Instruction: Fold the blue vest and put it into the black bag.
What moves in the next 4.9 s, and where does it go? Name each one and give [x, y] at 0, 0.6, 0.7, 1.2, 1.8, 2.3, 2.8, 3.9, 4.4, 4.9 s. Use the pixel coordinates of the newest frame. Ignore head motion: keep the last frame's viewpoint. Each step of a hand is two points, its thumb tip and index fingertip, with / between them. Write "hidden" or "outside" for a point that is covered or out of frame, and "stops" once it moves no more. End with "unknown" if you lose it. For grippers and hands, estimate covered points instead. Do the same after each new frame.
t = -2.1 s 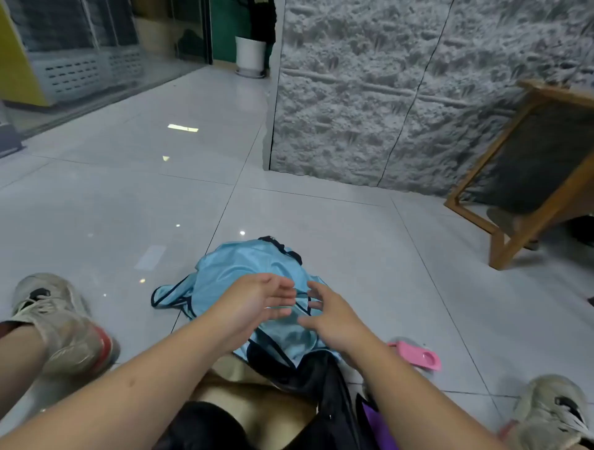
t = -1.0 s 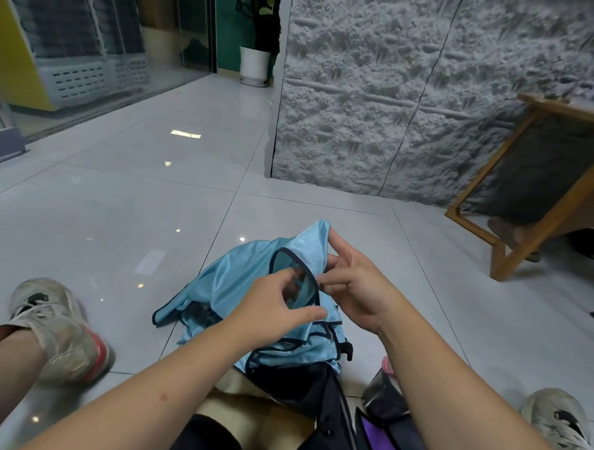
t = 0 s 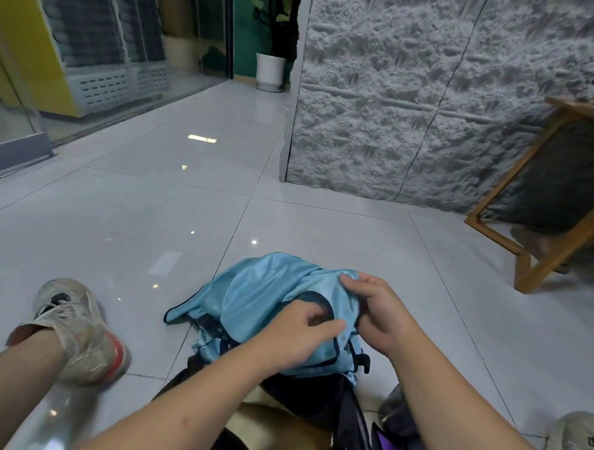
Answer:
light blue vest with black trim: [274, 292] [292, 294] [295, 301] [301, 300] [320, 296] [298, 235] [276, 225] [282, 207] [308, 201] [329, 182]
left hand: [341, 317]/[337, 330] [259, 295]/[253, 303] [257, 285]/[248, 299] [279, 263]/[266, 253] [352, 220]/[365, 219] [358, 28]/[372, 61] outside [302, 25]/[309, 56] [292, 3]/[292, 41] [410, 104]/[371, 112]
right hand: [337, 278]/[324, 281] [370, 275]/[372, 270] [369, 269]/[365, 268] [360, 275]/[341, 258] [344, 241]/[332, 203] [320, 245]/[320, 174] [332, 262]/[334, 274] [440, 154]/[412, 161] [470, 62]/[432, 63] [391, 37]/outside

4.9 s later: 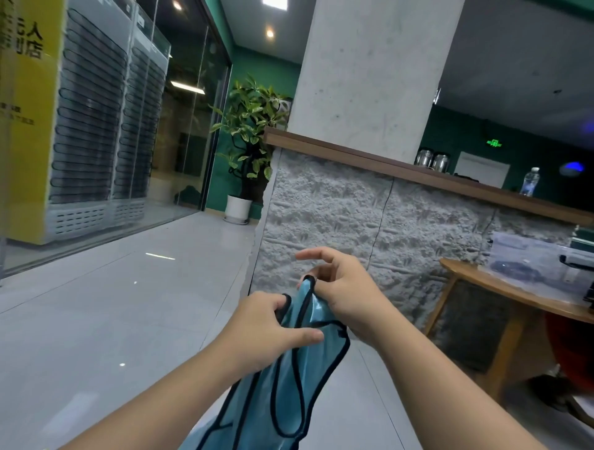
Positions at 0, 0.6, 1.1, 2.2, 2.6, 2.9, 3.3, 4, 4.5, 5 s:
light blue vest with black trim: [274, 390] [260, 402] [256, 398] [259, 398] [255, 400] [258, 405] [258, 412] [234, 398] [243, 376] [285, 379]
left hand: [321, 334]/[302, 331] [306, 316]/[290, 325] [254, 281]/[257, 269] [273, 301]/[274, 279] [302, 307]/[300, 286] [303, 310]/[294, 284] [302, 314]/[303, 305] [285, 262]/[284, 259] [238, 228]/[238, 229] [240, 240]/[249, 245]
right hand: [312, 287]/[294, 262] [281, 299]/[287, 318] [331, 271]/[332, 293] [320, 296]/[318, 266] [289, 304]/[284, 280] [284, 317]/[277, 290] [288, 319]/[284, 295] [246, 412]/[250, 381] [289, 370]/[292, 357] [305, 329]/[307, 311]

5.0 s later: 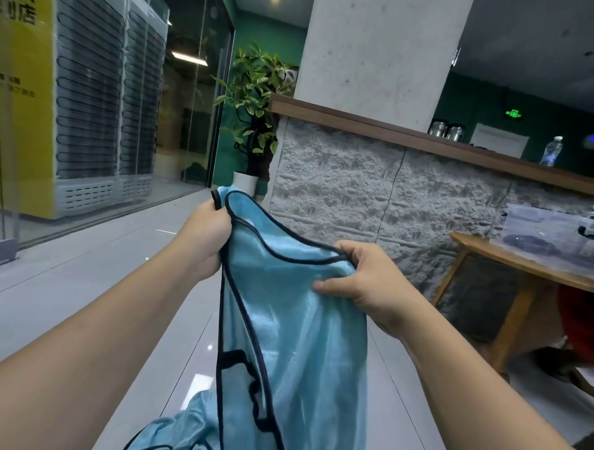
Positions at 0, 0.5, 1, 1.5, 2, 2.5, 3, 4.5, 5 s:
light blue vest with black trim: [292, 339] [273, 316] [321, 278] [341, 340] [315, 334] [312, 336] [314, 344] [293, 338] [288, 337]
left hand: [245, 202]/[254, 208] [286, 161]/[295, 169] [298, 64]/[308, 94] [323, 117]/[325, 137] [299, 138]/[316, 150] [280, 232]/[296, 259] [236, 239]/[319, 280] [283, 258]/[283, 268] [267, 276]/[264, 278]
right hand: [313, 290]/[314, 273] [329, 310]/[329, 313] [383, 200]/[403, 198] [379, 214]/[408, 216] [355, 231]/[352, 224] [349, 206]/[348, 194] [368, 215]/[376, 210] [330, 281]/[327, 264] [346, 295]/[358, 296]

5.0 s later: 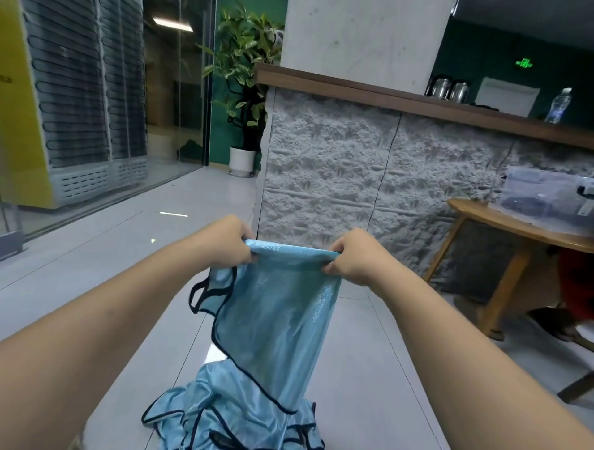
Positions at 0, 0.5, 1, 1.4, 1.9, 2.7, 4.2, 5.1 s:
light blue vest with black trim: [274, 315] [272, 325] [273, 306] [290, 325] [284, 332] [264, 395] outside outside
right hand: [330, 273]/[339, 274] [324, 241]/[315, 245] [332, 242]/[337, 249] [328, 291]/[316, 272] [316, 311]/[317, 303] [308, 364]/[304, 361] outside outside

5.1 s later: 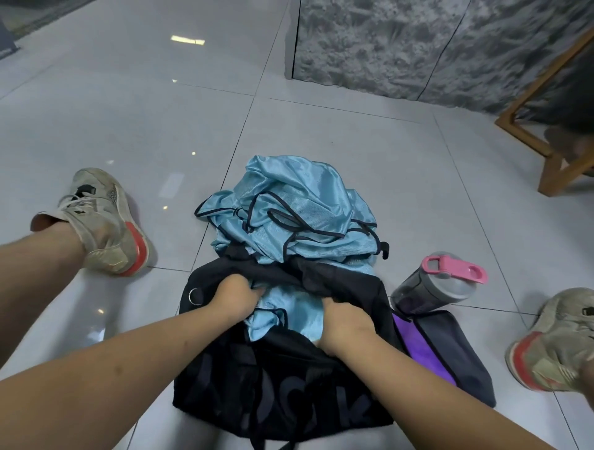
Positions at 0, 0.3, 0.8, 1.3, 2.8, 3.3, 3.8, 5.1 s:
light blue vest with black trim: [288, 314] [266, 315] [265, 322] [263, 347] [272, 318] stops
light blue vest with black trim: [292, 202] [292, 202] [292, 202] [292, 202] [300, 192] [325, 174] [340, 122] [387, 267]
black duffel bag: [283, 357] [280, 367] [280, 388] [278, 434] [233, 293] stops
left hand: [263, 292]/[246, 300] [274, 307]/[260, 274] [259, 323]/[253, 303] [272, 326]/[267, 294] [301, 207]/[299, 204] [312, 170]/[307, 158] [280, 122]/[288, 124] [357, 273]/[406, 270]
right hand: [318, 337]/[326, 306] [276, 318]/[308, 339] [276, 383]/[269, 380] [290, 439]/[287, 447] [341, 218]/[349, 207] [367, 168]/[358, 168] [454, 28]/[447, 10] [361, 197]/[357, 189]

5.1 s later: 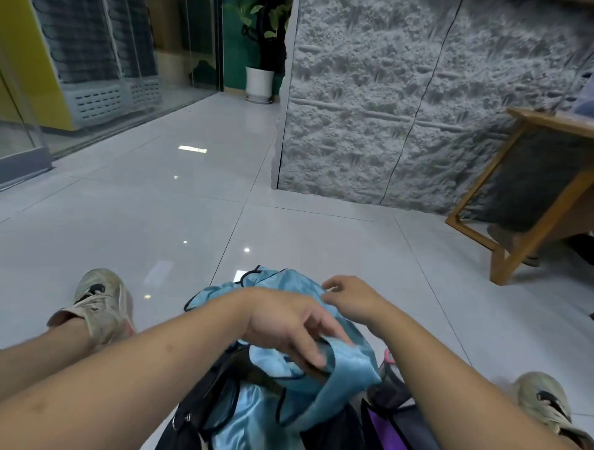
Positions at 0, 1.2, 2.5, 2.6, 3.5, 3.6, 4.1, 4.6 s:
light blue vest with black trim: [320, 357] [299, 376] [297, 363] [296, 360] [308, 333] [307, 333] [309, 336] [315, 330]
left hand: [313, 363]/[346, 360] [282, 274]/[272, 282] [276, 268]/[255, 276] [283, 259]/[264, 270] [302, 194]/[289, 226] [305, 198]/[291, 228] [291, 213]/[301, 206] [328, 261]/[322, 242]
right hand: [323, 297]/[321, 290] [266, 320]/[278, 287] [304, 295]/[288, 270] [302, 293]/[290, 263] [304, 258]/[302, 259] [296, 269]/[299, 264] [300, 252]/[296, 247] [321, 205]/[293, 222]

